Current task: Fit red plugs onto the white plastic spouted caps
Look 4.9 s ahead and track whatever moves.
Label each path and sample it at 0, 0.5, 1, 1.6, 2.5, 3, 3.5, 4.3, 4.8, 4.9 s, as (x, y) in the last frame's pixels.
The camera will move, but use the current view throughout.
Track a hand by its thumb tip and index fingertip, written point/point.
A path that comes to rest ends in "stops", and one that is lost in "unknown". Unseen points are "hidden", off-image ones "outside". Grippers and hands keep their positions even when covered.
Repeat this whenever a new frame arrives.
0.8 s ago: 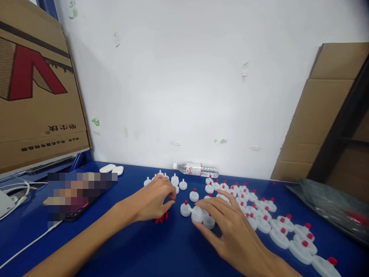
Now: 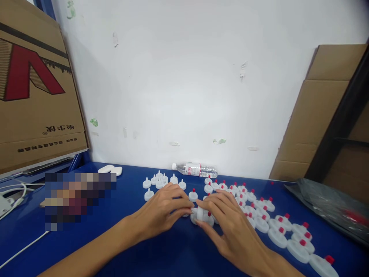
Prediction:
white spouted cap: (201, 215) (201, 220) (201, 221) (181, 239) stops
white spouted cap: (149, 196) (149, 196) (149, 196) (149, 196) (196, 223) (197, 220) stops
left hand: (191, 210)/(197, 209) (192, 213)/(189, 226) (193, 215)/(190, 229) (188, 210)/(179, 214) (196, 209)/(187, 219) (167, 217)/(169, 218) (177, 211)/(174, 213) (194, 208)/(194, 217) (195, 206)/(185, 224) (196, 206)/(185, 224)
right hand: (202, 217)/(196, 207) (203, 225)/(198, 212) (204, 223)/(197, 210) (203, 217)/(192, 202) (194, 228)/(192, 212) (196, 225)/(192, 213) (197, 225)/(190, 209) (202, 223)/(190, 201) stops

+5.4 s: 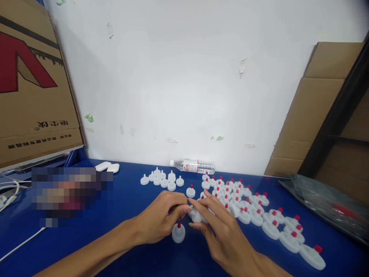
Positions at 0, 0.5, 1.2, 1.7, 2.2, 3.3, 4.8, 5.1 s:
white spouted cap: (196, 215) (194, 214) (198, 226) (193, 236) stops
white spouted cap: (144, 180) (144, 180) (165, 196) (183, 211) (197, 220) (195, 218) (194, 215) (195, 214)
small red plug: hidden (185, 208) (195, 224) (196, 226) hidden hidden hidden hidden
left hand: (193, 204)/(180, 220) (185, 194)/(176, 210) (149, 177)/(146, 173) (184, 195)/(173, 205) (194, 212)/(185, 218) (166, 201)/(160, 205) (176, 187)/(173, 191) (187, 202)/(184, 205)
right hand: (200, 220)/(188, 201) (195, 218)/(186, 205) (198, 224)/(191, 224) (194, 224)/(195, 201) (198, 225)/(193, 208) (196, 225)/(189, 207) (193, 224)/(190, 203) (193, 223)/(189, 203)

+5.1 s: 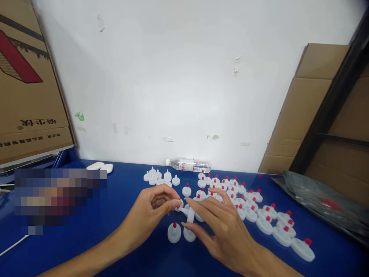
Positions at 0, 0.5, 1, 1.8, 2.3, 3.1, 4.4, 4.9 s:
white spouted cap: (190, 214) (189, 216) (191, 215) (188, 218) (186, 219) (184, 221) (188, 226) (187, 219)
small red plug: hidden hidden hidden (176, 213) (176, 212) (173, 215) (175, 223) (175, 217)
left hand: (182, 201)/(179, 204) (184, 206)/(182, 209) (184, 205)/(182, 208) (183, 200)/(182, 207) (181, 198)/(179, 206) (173, 198)/(175, 205) (176, 209)/(175, 224) (176, 201)/(177, 212)
right hand: (188, 223)/(185, 202) (189, 223)/(185, 202) (190, 222)/(186, 202) (187, 227)/(184, 207) (185, 227)/(182, 205) (182, 230)/(179, 207) (191, 227)/(181, 213) (186, 227)/(180, 209)

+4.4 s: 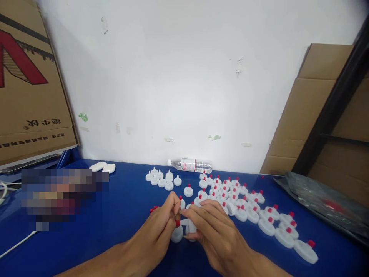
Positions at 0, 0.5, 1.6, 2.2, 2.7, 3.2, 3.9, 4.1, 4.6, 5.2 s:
white spouted cap: (190, 225) (190, 218) (193, 211) (194, 208) (207, 203) (215, 237) stops
white spouted cap: (161, 183) (161, 183) (161, 183) (161, 183) (161, 183) (162, 182) (159, 188) (160, 190) (161, 190) (192, 212)
small red plug: (178, 222) (177, 217) (181, 206) (183, 205) (198, 216) (216, 229) stops
left hand: (178, 208)/(177, 224) (178, 200)/(179, 212) (184, 206)/(182, 220) (183, 207)/(182, 221) (161, 175)/(163, 171) (164, 178)/(165, 178) (165, 180)/(163, 181) (164, 180)/(163, 182) (165, 184)/(166, 184) (183, 213)/(189, 209)
right hand: (194, 226)/(183, 212) (189, 226)/(183, 209) (193, 217)/(186, 200) (197, 211)/(189, 202) (204, 204)/(204, 205) (200, 224)/(207, 227) (198, 226)/(207, 231) (197, 226)/(208, 232) (198, 219)/(204, 227) (193, 221)/(187, 204)

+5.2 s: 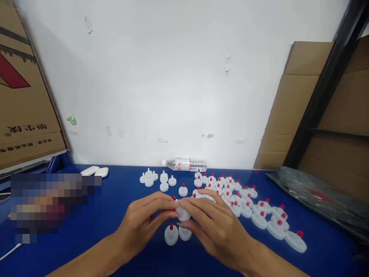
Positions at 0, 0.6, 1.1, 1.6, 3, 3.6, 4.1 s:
white spouted cap: (183, 212) (178, 216) (178, 197) (156, 193) (173, 197) stops
white spouted cap: (164, 186) (164, 186) (164, 186) (164, 186) (183, 215) (186, 209) (185, 209)
left hand: (175, 214)/(180, 210) (173, 218)/(174, 229) (170, 196)/(174, 196) (156, 188)/(157, 193) (175, 209)/(175, 210) (157, 209)/(157, 208) (158, 207)/(159, 211)
right hand: (185, 222)/(179, 205) (194, 225)/(178, 216) (191, 211)/(181, 192) (200, 200)/(191, 201) (185, 222)/(181, 201) (189, 214)/(185, 200) (189, 217)/(184, 203)

